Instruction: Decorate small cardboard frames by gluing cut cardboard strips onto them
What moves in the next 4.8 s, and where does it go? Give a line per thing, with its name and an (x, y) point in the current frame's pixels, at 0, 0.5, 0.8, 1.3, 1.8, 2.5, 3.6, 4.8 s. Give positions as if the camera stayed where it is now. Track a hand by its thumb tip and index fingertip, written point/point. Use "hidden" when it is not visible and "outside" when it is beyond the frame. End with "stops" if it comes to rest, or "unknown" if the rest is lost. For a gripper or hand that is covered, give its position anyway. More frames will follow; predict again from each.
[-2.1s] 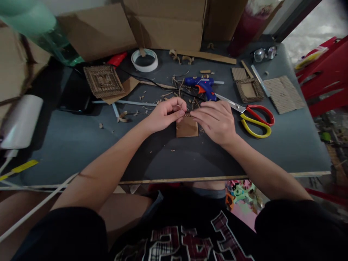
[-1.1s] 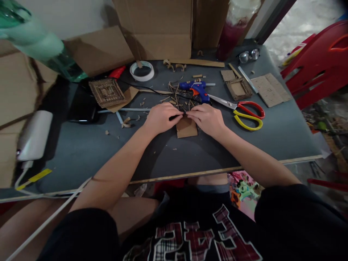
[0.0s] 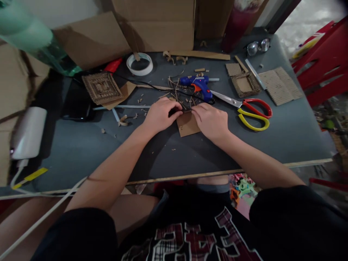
narrow corrugated cardboard strip: (186, 111) (186, 108) (188, 106) (187, 111) (187, 107) (196, 113) (187, 103) (192, 116)
small plain cardboard square: (188, 124) (184, 122) (186, 121) (188, 114) (185, 122) (185, 125) stops
left hand: (181, 114)/(181, 112) (181, 109)/(180, 107) (183, 109)/(184, 106) (185, 115)/(188, 107) (182, 113)/(182, 108) (197, 132)/(189, 131) (193, 115)/(186, 117) (190, 115)/(190, 112)
right hand: (194, 111)/(192, 111) (194, 110)/(192, 109) (196, 108)/(193, 105) (194, 114)/(189, 106) (197, 108)/(192, 104) (196, 118)/(194, 106) (195, 116)/(194, 113) (188, 115)/(189, 115)

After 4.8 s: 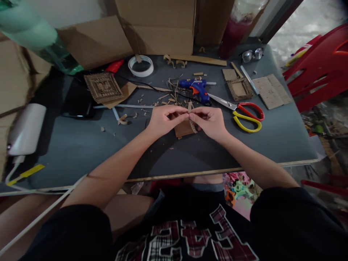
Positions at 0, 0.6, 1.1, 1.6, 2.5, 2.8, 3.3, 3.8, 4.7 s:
narrow corrugated cardboard strip: (190, 116) (186, 110) (186, 104) (182, 102) (180, 98) (180, 96) (179, 95) (180, 95) (180, 98)
scissors with red and yellow handles: (234, 107) (234, 107) (233, 109) (241, 125) (198, 128) stops
left hand: (189, 115)/(188, 112) (186, 107)/(183, 106) (189, 112)/(187, 107) (185, 105)/(183, 105) (181, 102)/(183, 102) (179, 102)/(183, 101) (180, 101)/(183, 102) (178, 95)/(181, 102) (181, 96)/(179, 102)
right hand: (187, 115)/(188, 115) (215, 105)/(213, 109) (242, 124)/(243, 114) (241, 143)/(232, 137) (197, 137)/(205, 144) (195, 139)/(204, 144) (195, 141)/(208, 147) (197, 140)/(210, 148) (199, 147)/(209, 149)

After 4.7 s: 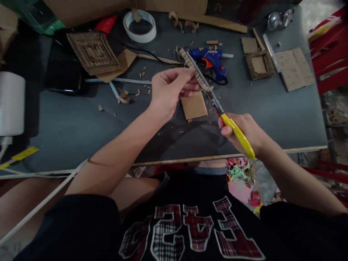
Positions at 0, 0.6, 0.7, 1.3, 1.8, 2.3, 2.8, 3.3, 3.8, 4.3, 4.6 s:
narrow corrugated cardboard strip: (195, 70) (197, 74) (198, 73) (198, 73) (200, 77) (201, 78) (199, 77) (202, 80) (201, 79) (202, 82) (204, 83)
left hand: (196, 67)/(194, 75) (201, 67)/(195, 76) (201, 67)/(196, 76) (196, 71)/(195, 75) (198, 71)/(196, 78) (197, 73)/(197, 79) (194, 72)/(194, 78) (203, 70)/(199, 82) (200, 70)/(196, 81) (201, 74)/(195, 83) (202, 73)/(198, 82)
right hand: (221, 129)/(224, 133) (224, 133)/(221, 131) (225, 133)/(222, 131) (215, 127)/(225, 132) (225, 134)/(220, 130) (218, 134)/(221, 130) (223, 129)/(222, 132) (226, 132)/(225, 132) (225, 130)/(224, 133) (227, 136)/(227, 134) (224, 134)/(223, 132)

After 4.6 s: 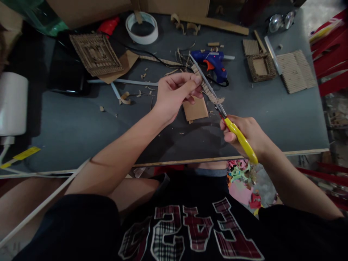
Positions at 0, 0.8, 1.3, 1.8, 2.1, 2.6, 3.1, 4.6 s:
narrow corrugated cardboard strip: (205, 85) (206, 89) (204, 89) (207, 93) (206, 93) (210, 106) (197, 76) (201, 80)
scissors with red and yellow handles: (222, 112) (226, 113) (225, 114) (231, 107) (234, 88) (231, 91) (230, 110) (227, 116)
left hand: (203, 75)/(199, 84) (204, 77)/(196, 85) (208, 80)/(198, 90) (203, 78)/(196, 85) (206, 81)/(197, 89) (218, 109)/(207, 107) (208, 82)/(201, 93) (210, 87)/(202, 98)
right hand: (224, 136)/(224, 134) (228, 139)/(230, 134) (224, 135)/(230, 136) (241, 130)/(224, 129) (212, 109)/(215, 121) (210, 110)/(216, 119) (238, 124)/(227, 132) (236, 139)/(227, 137)

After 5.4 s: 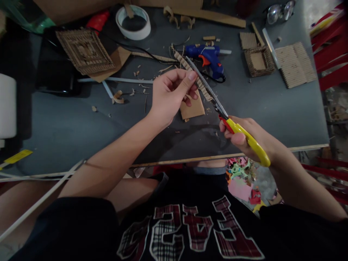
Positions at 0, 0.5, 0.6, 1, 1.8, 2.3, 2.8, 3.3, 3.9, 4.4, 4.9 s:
narrow corrugated cardboard strip: (194, 76) (198, 73) (196, 76) (193, 74) (189, 71) (186, 70) (188, 69) (184, 66) (187, 71) (185, 68) (190, 73)
scissors with red and yellow handles: (223, 114) (224, 112) (224, 112) (222, 111) (219, 108) (218, 103) (217, 102) (217, 103) (217, 105) (218, 107) (221, 107)
left hand: (201, 65)/(194, 83) (204, 73)/(197, 86) (204, 74)/(196, 86) (203, 73)/(195, 88) (197, 69)/(193, 85) (195, 69)/(190, 83) (196, 71)/(192, 83) (194, 65)/(190, 81) (197, 73)/(194, 83) (198, 70)/(193, 82) (196, 73)/(192, 82)
right hand: (237, 138)/(224, 136) (240, 138)/(224, 134) (238, 148)/(222, 131) (229, 144)/(219, 130) (231, 134)/(219, 131) (234, 133)/(218, 123) (227, 125)/(220, 126) (232, 130)/(217, 126) (220, 127)/(219, 128) (222, 130)/(221, 130) (228, 127)/(225, 130)

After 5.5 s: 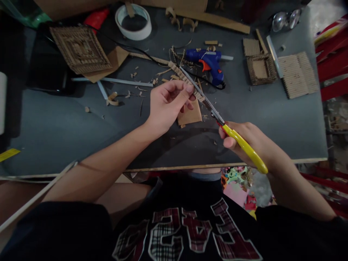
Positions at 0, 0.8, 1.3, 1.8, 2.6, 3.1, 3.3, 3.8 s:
narrow corrugated cardboard strip: (186, 81) (190, 81) (190, 79) (189, 84) (193, 91) (192, 81) (193, 84) (200, 79)
scissors with red and yellow handles: (219, 119) (218, 122) (235, 116) (241, 111) (249, 105) stops
left hand: (193, 87)/(192, 93) (196, 85)/(192, 95) (195, 85)/(186, 90) (192, 85)/(189, 62) (195, 93)/(188, 83) (192, 93)/(186, 61) (194, 100)/(188, 81) (179, 78)/(179, 75)
right hand: (224, 142)/(227, 143) (212, 137)/(229, 147) (232, 136)/(233, 139) unknown

